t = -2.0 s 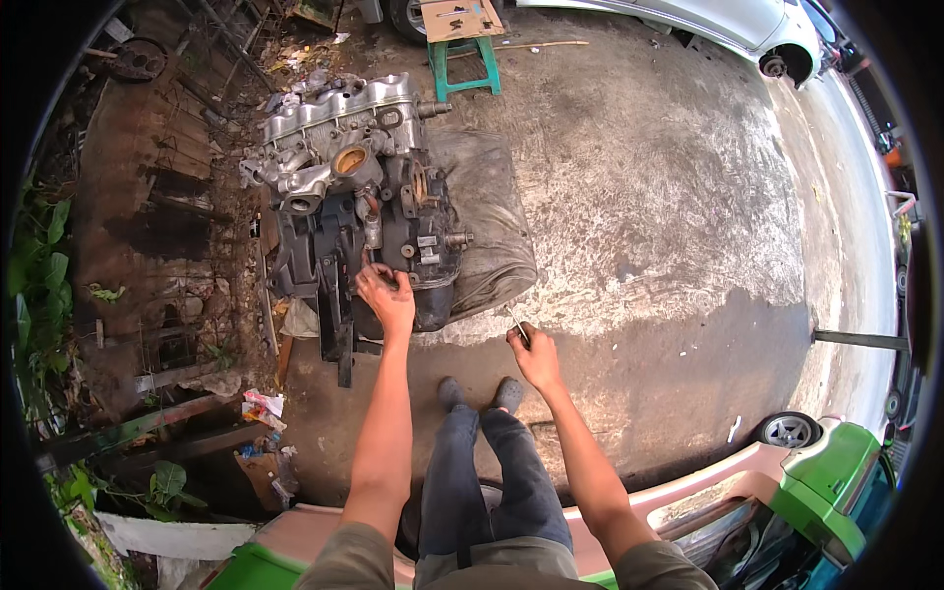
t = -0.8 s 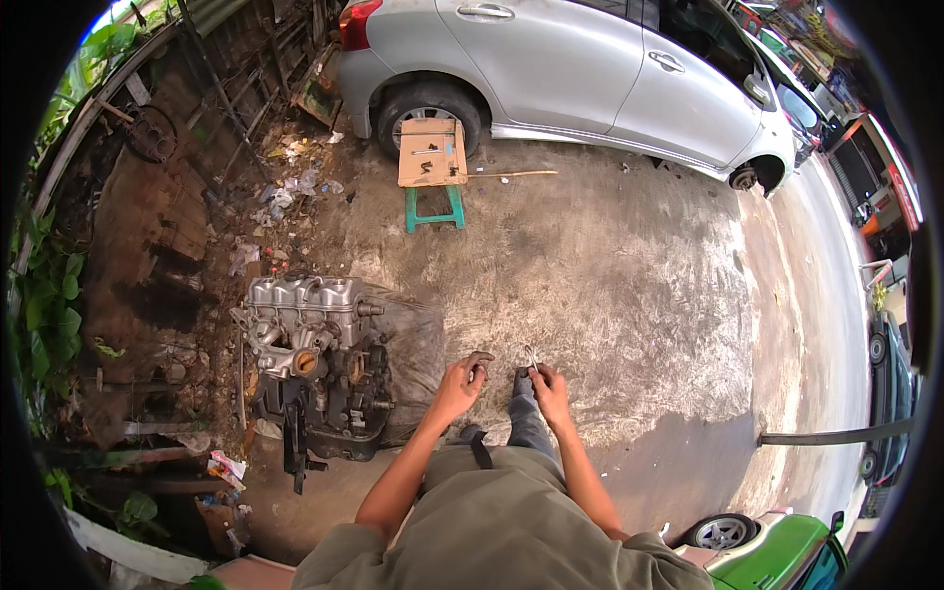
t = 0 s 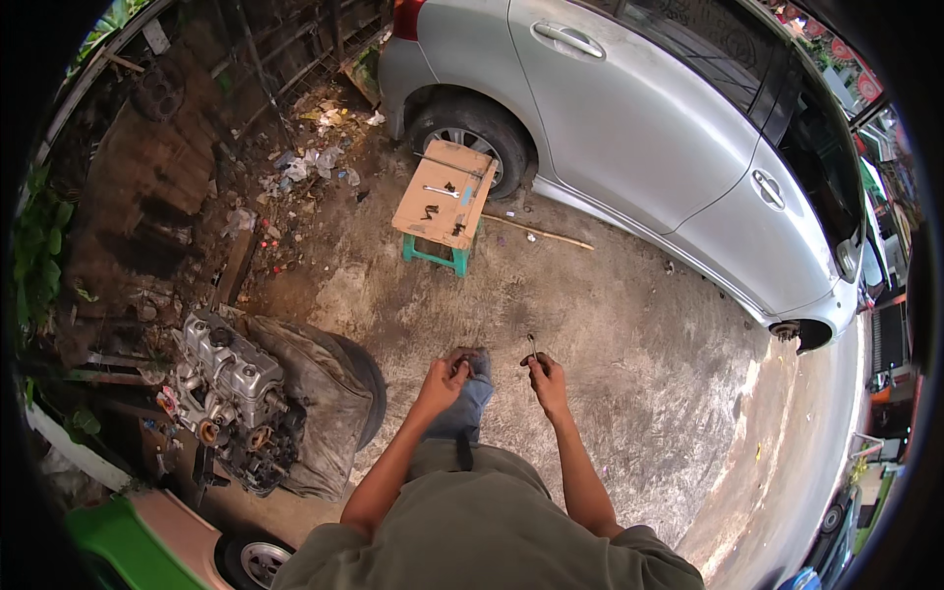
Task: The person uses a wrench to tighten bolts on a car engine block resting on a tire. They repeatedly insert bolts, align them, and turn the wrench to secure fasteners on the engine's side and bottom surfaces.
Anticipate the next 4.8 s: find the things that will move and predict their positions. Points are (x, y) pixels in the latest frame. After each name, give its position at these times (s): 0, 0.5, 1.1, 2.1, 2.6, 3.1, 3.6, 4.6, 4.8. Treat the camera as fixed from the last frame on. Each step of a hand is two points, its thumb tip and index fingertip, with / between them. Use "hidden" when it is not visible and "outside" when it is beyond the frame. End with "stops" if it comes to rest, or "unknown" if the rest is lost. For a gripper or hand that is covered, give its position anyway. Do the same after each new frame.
small metal wrench: (534, 350) (533, 248) (488, 229) (478, 222) (476, 220) (479, 223) (474, 207) (473, 361) (464, 416)
handful of dark bolts: (457, 229) (457, 229) (457, 229) (458, 237) (459, 237) (460, 232) (451, 211) (485, 394) (474, 456)
left hand: (468, 361)/(477, 355) (474, 241)/(481, 239) (461, 235)/(463, 231) (451, 244)/(453, 237) (456, 244)/(455, 239) (461, 246)/(459, 240) (459, 216)/(454, 212) (489, 384)/(486, 387) (478, 441)/(484, 442)
right hand: (530, 359)/(524, 366) (530, 253)/(529, 262) (486, 235)/(490, 235) (478, 228)/(478, 229) (476, 224)/(476, 227) (478, 226)/(478, 228) (471, 212)/(472, 216) (479, 375)/(479, 371) (479, 432)/(476, 428)

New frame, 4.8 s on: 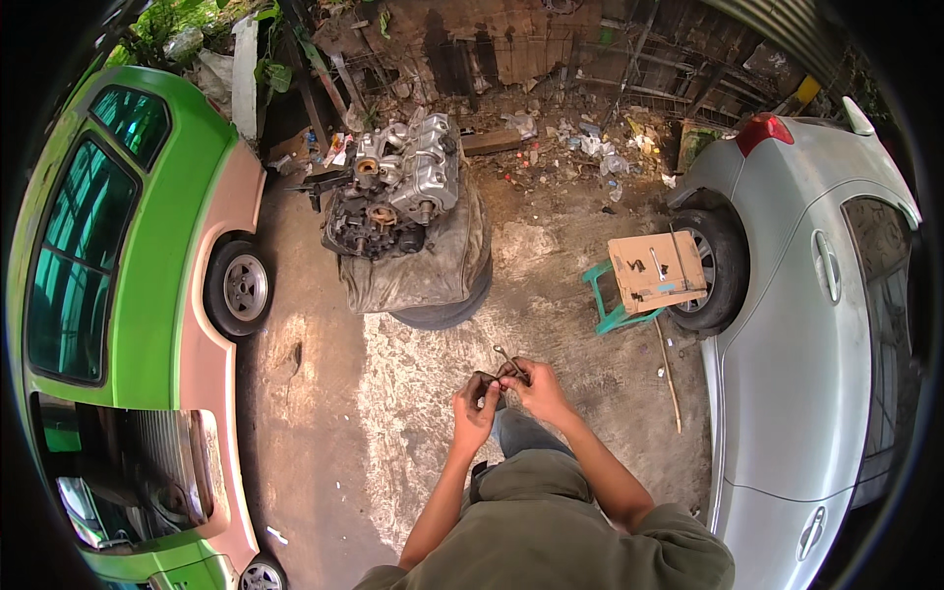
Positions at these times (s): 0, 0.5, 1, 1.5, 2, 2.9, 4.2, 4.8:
small metal wrench: (510, 363) (359, 363) (279, 355) (265, 337) (305, 269) (337, 280) (346, 248) (362, 243)
handful of dark bolts: (481, 386) (338, 374) (257, 359) (247, 334) (271, 267) hidden hidden hidden
left hand: (495, 384)/(495, 392) (345, 373)/(344, 373) (260, 357)/(260, 359) (251, 337)/(255, 334) (273, 267)/(279, 265) (331, 231)/(346, 242) (336, 219)/(350, 227) (336, 220)/(350, 228)
right hand: (502, 383)/(503, 380) (350, 369)/(360, 374) (269, 359)/(280, 356) (253, 341)/(263, 340) (293, 270)/(298, 275) (327, 274)/(330, 281) (335, 243)/(341, 253) (349, 240)/(356, 249)

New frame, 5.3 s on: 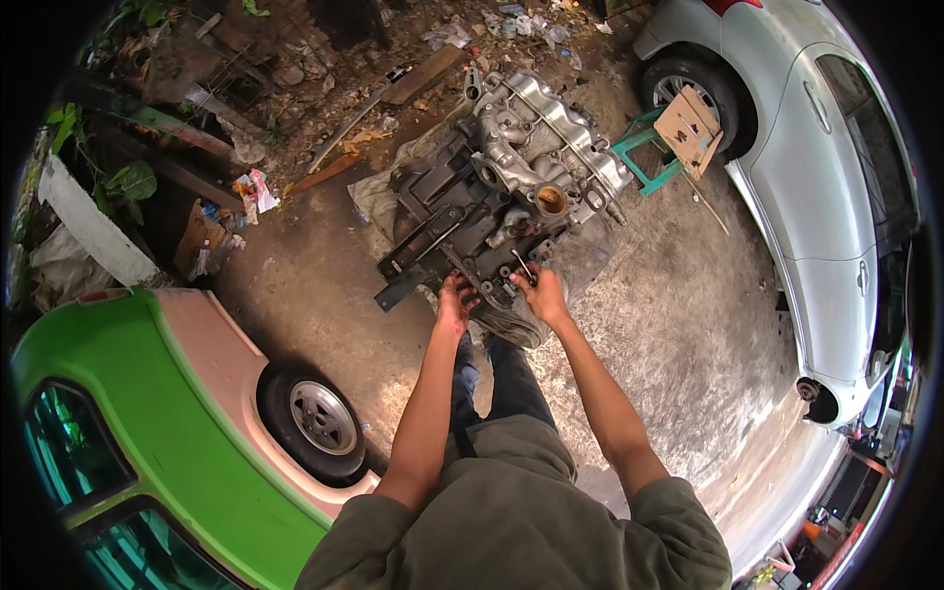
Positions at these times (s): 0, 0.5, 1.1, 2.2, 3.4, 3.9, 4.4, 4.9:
small metal wrench: (524, 267) (522, 267) (527, 268) (530, 266) (489, 273) (506, 250) (508, 254) (502, 260)
left hand: (451, 273)/(463, 269) (445, 275)/(462, 268) (437, 276)/(465, 275) (450, 272)/(468, 272) (468, 287)/(470, 275) (463, 278)/(463, 274) stops
right hand: (511, 277)/(522, 274) (509, 277)/(519, 274) (512, 275)/(522, 276) (513, 273)/(524, 275) (480, 283)/(491, 279) (504, 254)/(514, 254) (510, 261)/(519, 256) (506, 267)/(516, 261)

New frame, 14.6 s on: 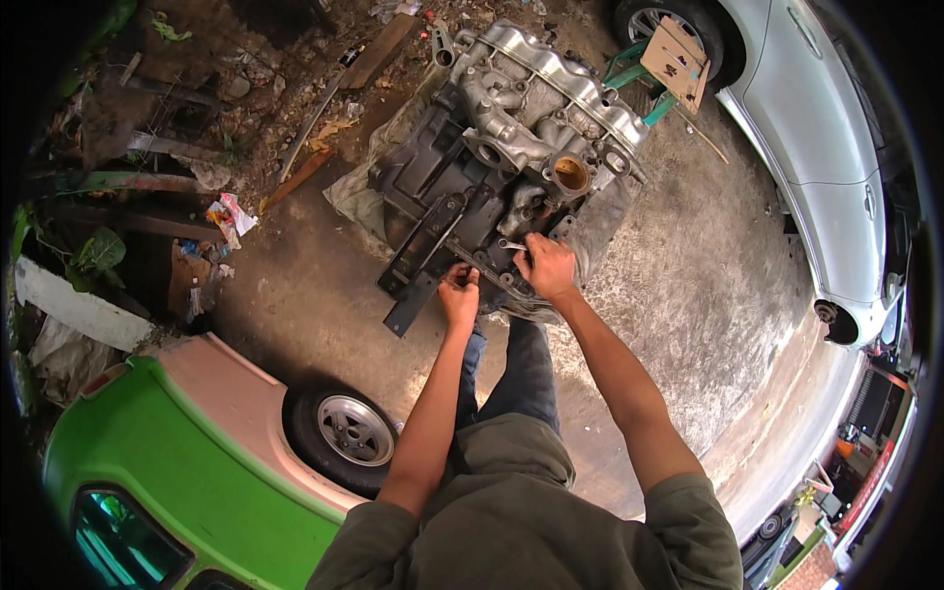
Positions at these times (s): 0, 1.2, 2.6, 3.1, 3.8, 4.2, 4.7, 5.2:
small metal wrench: (515, 246) (519, 240) (548, 209) stops
left hand: (476, 270)/(473, 269) (481, 270)/(475, 265) (489, 263)/(482, 260) stops
right hand: (521, 251)/(528, 242) (526, 248)/(533, 239) (545, 222)/(557, 202) (546, 221)/(563, 199) stops

